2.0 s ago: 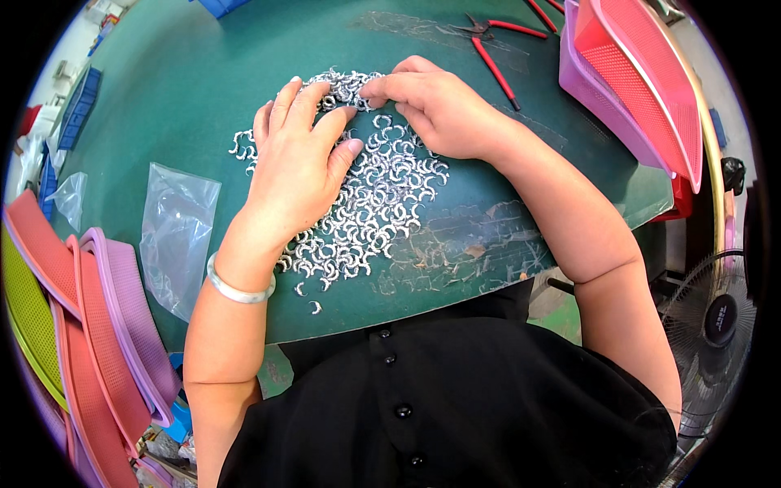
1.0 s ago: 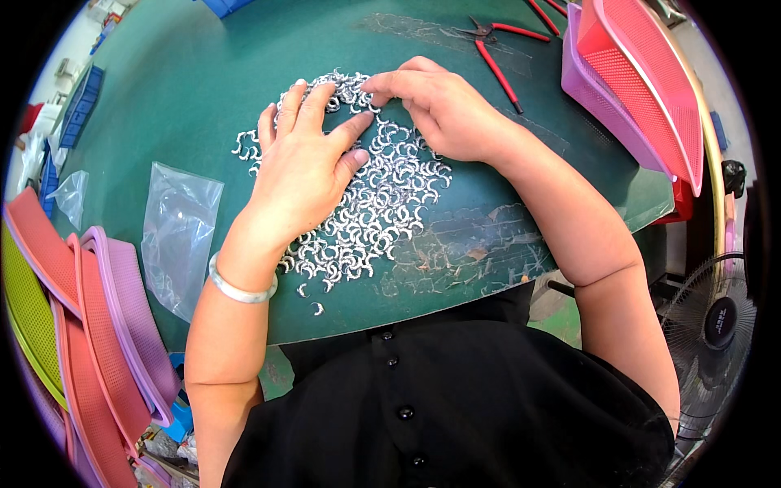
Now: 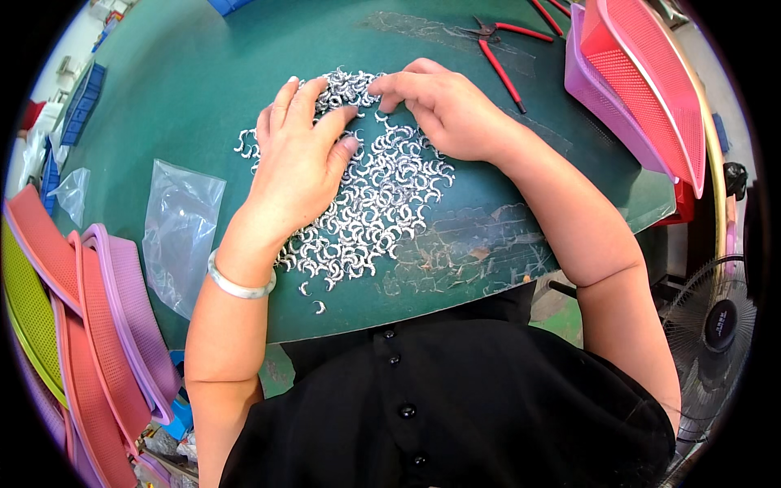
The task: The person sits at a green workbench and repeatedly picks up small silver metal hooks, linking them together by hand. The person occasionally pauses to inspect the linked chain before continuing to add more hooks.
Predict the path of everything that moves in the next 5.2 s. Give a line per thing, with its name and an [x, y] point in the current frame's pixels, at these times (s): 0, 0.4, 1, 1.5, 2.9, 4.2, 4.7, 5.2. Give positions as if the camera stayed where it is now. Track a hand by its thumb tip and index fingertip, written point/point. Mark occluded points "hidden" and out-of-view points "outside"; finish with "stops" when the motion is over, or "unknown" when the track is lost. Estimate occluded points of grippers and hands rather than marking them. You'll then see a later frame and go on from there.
left hand: [347, 141]/[349, 114] [350, 146]/[354, 122] [348, 149]/[355, 128] [365, 154]/[370, 125] [363, 148]/[362, 122] [361, 147]/[361, 118] [383, 148]/[387, 119] [398, 146]/[398, 120]
right hand: [418, 101]/[371, 89] [420, 99]/[375, 88] [418, 99]/[378, 90] [417, 107]/[376, 100] [412, 103]/[373, 86] [434, 97]/[388, 86] [435, 90]/[397, 77] [435, 85]/[395, 67]

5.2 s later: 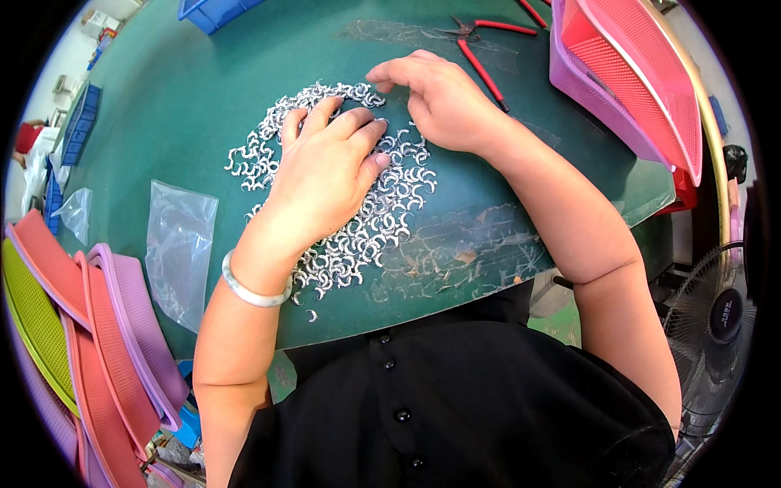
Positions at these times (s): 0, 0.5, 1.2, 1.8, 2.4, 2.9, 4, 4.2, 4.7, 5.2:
small curved silver hook: hidden [368, 105] [387, 104] [385, 103] [382, 102] [384, 101] [397, 101] [396, 107] hidden hidden
left hand: [380, 155]/[379, 129] [366, 154]/[365, 126] [358, 155]/[356, 128] [356, 159]/[359, 128] [354, 159]/[356, 127] [352, 157]/[354, 126] [355, 157]/[356, 127] [351, 159]/[357, 126] [360, 147]/[355, 112] [349, 140]/[342, 111]
right hand: [415, 91]/[373, 76] [384, 103]/[362, 81] [389, 90]/[376, 67] [390, 90]/[379, 71] [390, 100]/[370, 77] [389, 95]/[377, 69] [402, 84]/[387, 74] [403, 88]/[380, 81] [394, 94]/[359, 81] [402, 85]/[363, 68]

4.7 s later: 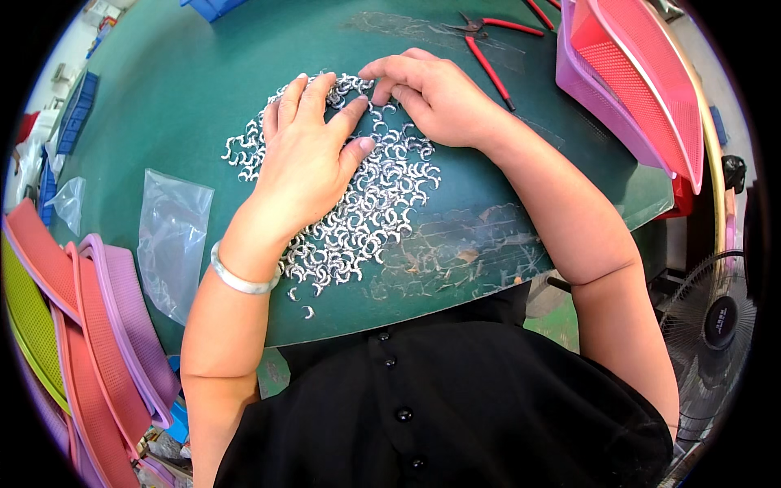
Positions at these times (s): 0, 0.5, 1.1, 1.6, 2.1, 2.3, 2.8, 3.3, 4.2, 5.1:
right hand: [401, 87]/[366, 73] [408, 78]/[370, 59] [387, 86]/[363, 63] [396, 73]/[391, 49] [415, 70]/[384, 53] [422, 74]/[381, 58] [409, 78]/[378, 61] [398, 89]/[373, 64] [408, 85]/[358, 67] [403, 86]/[348, 63]

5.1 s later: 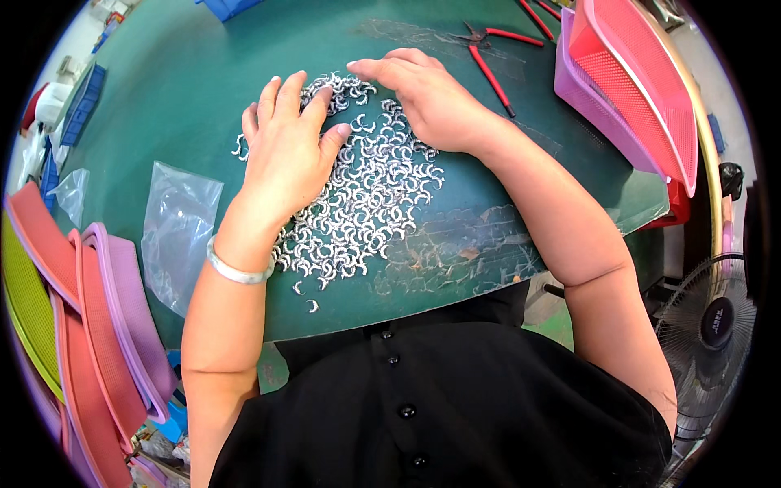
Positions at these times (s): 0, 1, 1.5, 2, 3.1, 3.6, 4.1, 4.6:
left hand: [335, 127]/[325, 90] [352, 129]/[355, 102] [354, 130]/[354, 107] [354, 132]/[351, 106] [356, 134]/[354, 106] [355, 127]/[352, 98] [326, 119]/[330, 96] [294, 118]/[309, 90]
right hand: [409, 91]/[357, 68] [417, 83]/[375, 60] [414, 79]/[376, 58] [417, 84]/[377, 66] [415, 85]/[374, 69] [415, 87]/[370, 71] [407, 95]/[360, 78] [391, 104]/[332, 89]

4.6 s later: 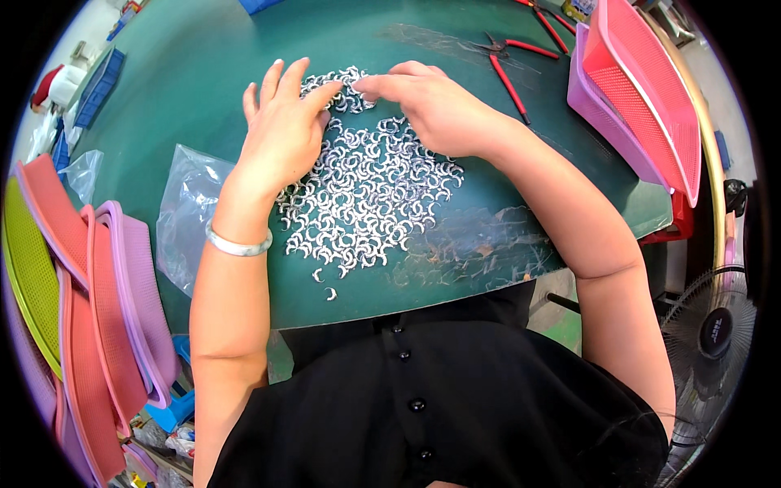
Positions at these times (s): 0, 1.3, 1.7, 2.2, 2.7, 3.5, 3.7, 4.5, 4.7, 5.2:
left hand: [320, 112]/[337, 87] [321, 121]/[345, 109] [318, 116]/[337, 104] [320, 118]/[340, 101] [327, 121]/[355, 110] [335, 126]/[357, 119] [326, 121]/[348, 111] [297, 115]/[319, 100] stops
right hand: [415, 105]/[360, 87] [395, 102]/[351, 90] [402, 96]/[358, 81] [397, 99]/[352, 85] [418, 88]/[376, 73] [417, 88]/[378, 74] [413, 91]/[376, 80] [396, 96]/[345, 82] [393, 98]/[344, 82] [390, 102]/[339, 88]

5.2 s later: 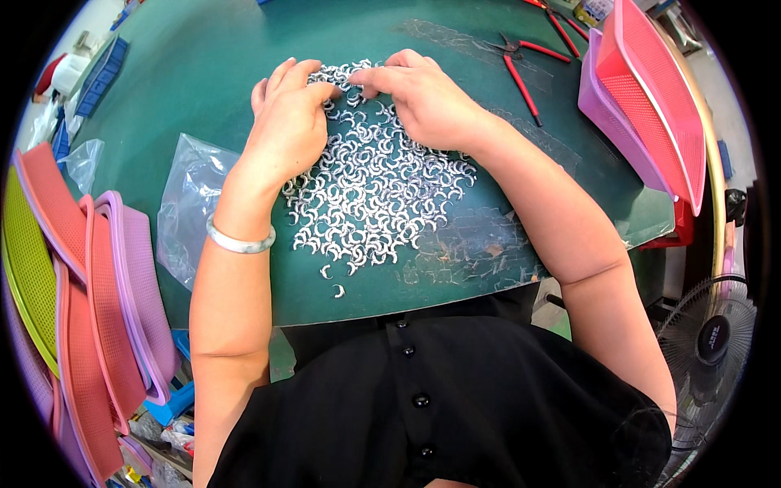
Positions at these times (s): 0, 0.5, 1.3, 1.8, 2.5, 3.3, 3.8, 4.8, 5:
left hand: [312, 103]/[334, 92] [303, 102]/[321, 96] [276, 125]/[301, 101] [278, 123]/[300, 104] [281, 129]/[306, 114] stops
right hand: [402, 97]/[351, 81] [403, 95]/[350, 78] [382, 92]/[332, 88] [363, 91]/[313, 87] [362, 94]/[315, 88] [373, 92]/[331, 90] [366, 94]/[325, 90] [365, 87]/[331, 72] [372, 82]/[334, 74]

